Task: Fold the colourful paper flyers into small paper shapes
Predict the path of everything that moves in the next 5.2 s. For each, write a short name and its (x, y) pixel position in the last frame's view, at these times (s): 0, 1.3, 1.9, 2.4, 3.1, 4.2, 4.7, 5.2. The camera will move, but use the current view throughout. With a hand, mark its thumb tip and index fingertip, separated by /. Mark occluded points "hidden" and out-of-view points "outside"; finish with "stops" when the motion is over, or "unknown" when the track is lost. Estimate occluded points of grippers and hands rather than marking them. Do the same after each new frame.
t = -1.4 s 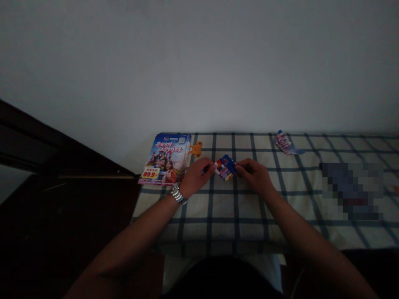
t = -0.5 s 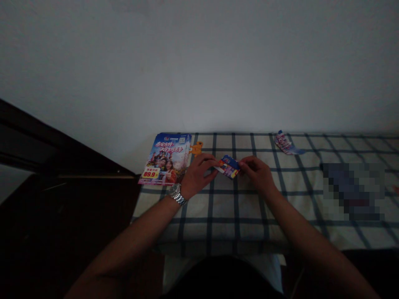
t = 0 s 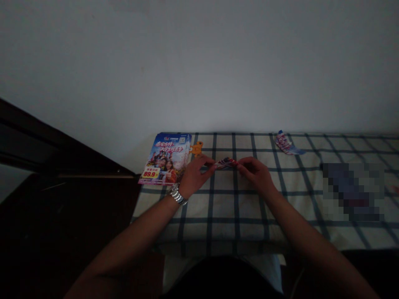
small folded colourful paper flyer: (225, 164) (224, 168) (223, 170) (222, 172) (221, 173) (226, 176) stops
left hand: (215, 166)/(215, 165) (216, 165)/(215, 168) (217, 167)/(216, 167) (216, 167)/(216, 168) (218, 167)/(216, 168) (220, 174)/(219, 171) stops
right hand: (237, 167)/(238, 165) (236, 168)/(236, 169) (234, 170)/(234, 170) (233, 171)/(233, 171) (232, 172)/(233, 172) (235, 171)/(234, 171) stops

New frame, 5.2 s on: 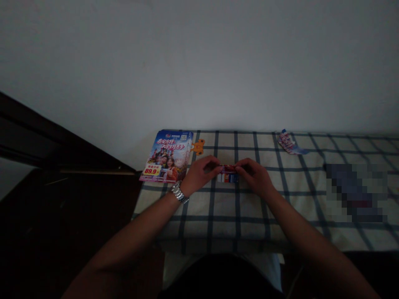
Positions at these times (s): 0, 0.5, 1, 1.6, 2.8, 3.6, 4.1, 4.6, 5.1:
left hand: (222, 169)/(220, 167) (222, 167)/(219, 167) (221, 166)/(217, 168) (221, 166)/(217, 169) (223, 169)/(222, 166) (223, 170)/(225, 169) (230, 191)/(232, 164) (228, 184)/(232, 164) (228, 183)/(234, 168)
right hand: (236, 168)/(236, 168) (237, 168)/(236, 168) (236, 169)/(236, 169) (235, 170)/(235, 170) (235, 172)/(232, 170) (234, 176)/(231, 171) (235, 170)/(234, 166) stops

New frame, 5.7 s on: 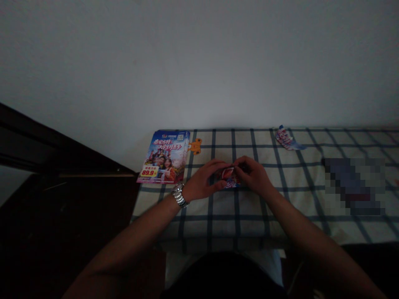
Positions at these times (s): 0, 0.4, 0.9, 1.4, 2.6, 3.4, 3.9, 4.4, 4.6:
small folded colourful paper flyer: (228, 177) (228, 177) (229, 182) (229, 186) (224, 184) (227, 186) (224, 169) stops
left hand: (228, 185)/(232, 166) (229, 189)/(232, 166) (225, 177)/(228, 173) (228, 178)/(225, 176) (226, 176)/(223, 176) (227, 176)/(226, 178) (219, 159)/(218, 161) (217, 160)/(216, 161) (219, 163)/(217, 162)
right hand: (234, 168)/(235, 167) (235, 168)/(235, 167) (233, 171)/(233, 170) (231, 176)/(231, 174) (229, 176)/(229, 176) (230, 175)/(232, 177) (233, 168)/(233, 159) (234, 165)/(236, 165) (236, 164)/(237, 165)

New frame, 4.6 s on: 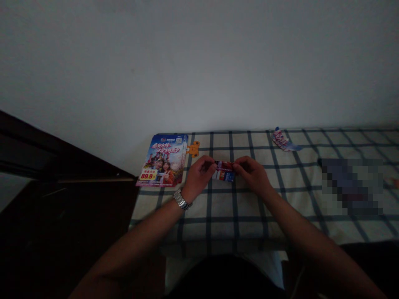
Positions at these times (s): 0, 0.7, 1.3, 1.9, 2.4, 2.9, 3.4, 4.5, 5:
small folded colourful paper flyer: (224, 171) (225, 172) (226, 172) (224, 171) (226, 174) (225, 176) (225, 180) (223, 170) (222, 175)
left hand: (217, 165)/(215, 165) (217, 165)/(214, 168) (218, 167)/(216, 167) (220, 171)/(218, 167) (223, 174)/(223, 171) (222, 173)/(222, 171) (223, 178)/(223, 174) (216, 166)/(217, 161) (216, 167)/(221, 163)
right hand: (234, 166)/(235, 167) (234, 166)/(234, 169) (234, 167)/(234, 168) (232, 168)/(233, 167) (230, 171)/(230, 170) (230, 171)/(230, 169) (228, 176)/(226, 173) (234, 166)/(234, 160) (231, 170)/(230, 168)

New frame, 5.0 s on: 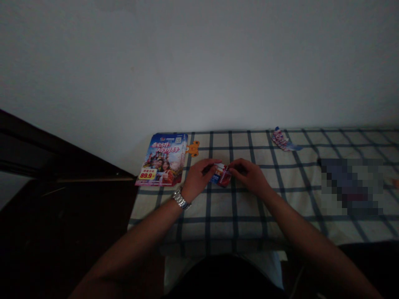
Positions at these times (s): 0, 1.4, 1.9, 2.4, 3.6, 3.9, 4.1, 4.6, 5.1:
left hand: (216, 167)/(221, 162) (222, 178)/(229, 171) (222, 181)/(227, 173) (223, 180)/(227, 172) (221, 173)/(220, 169) stops
right hand: (230, 170)/(230, 168) (231, 172)/(228, 170) (229, 180)/(226, 175) (231, 177)/(227, 176) (229, 171)/(227, 172) (228, 170)/(226, 166) (228, 169)/(226, 166) (229, 169)/(225, 166) (227, 170)/(224, 163)

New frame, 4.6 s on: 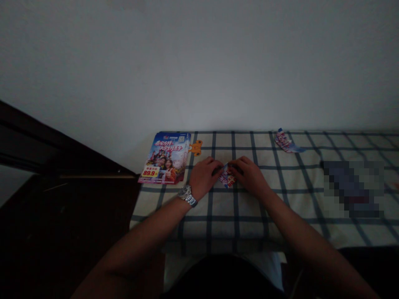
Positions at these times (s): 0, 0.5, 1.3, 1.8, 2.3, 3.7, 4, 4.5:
right hand: (231, 169)/(227, 166) (229, 170)/(226, 163) (230, 172)/(232, 165) (232, 169)/(233, 171) (234, 168)/(234, 170) (233, 169)/(233, 172) (235, 166)/(235, 169) (235, 166)/(235, 170)

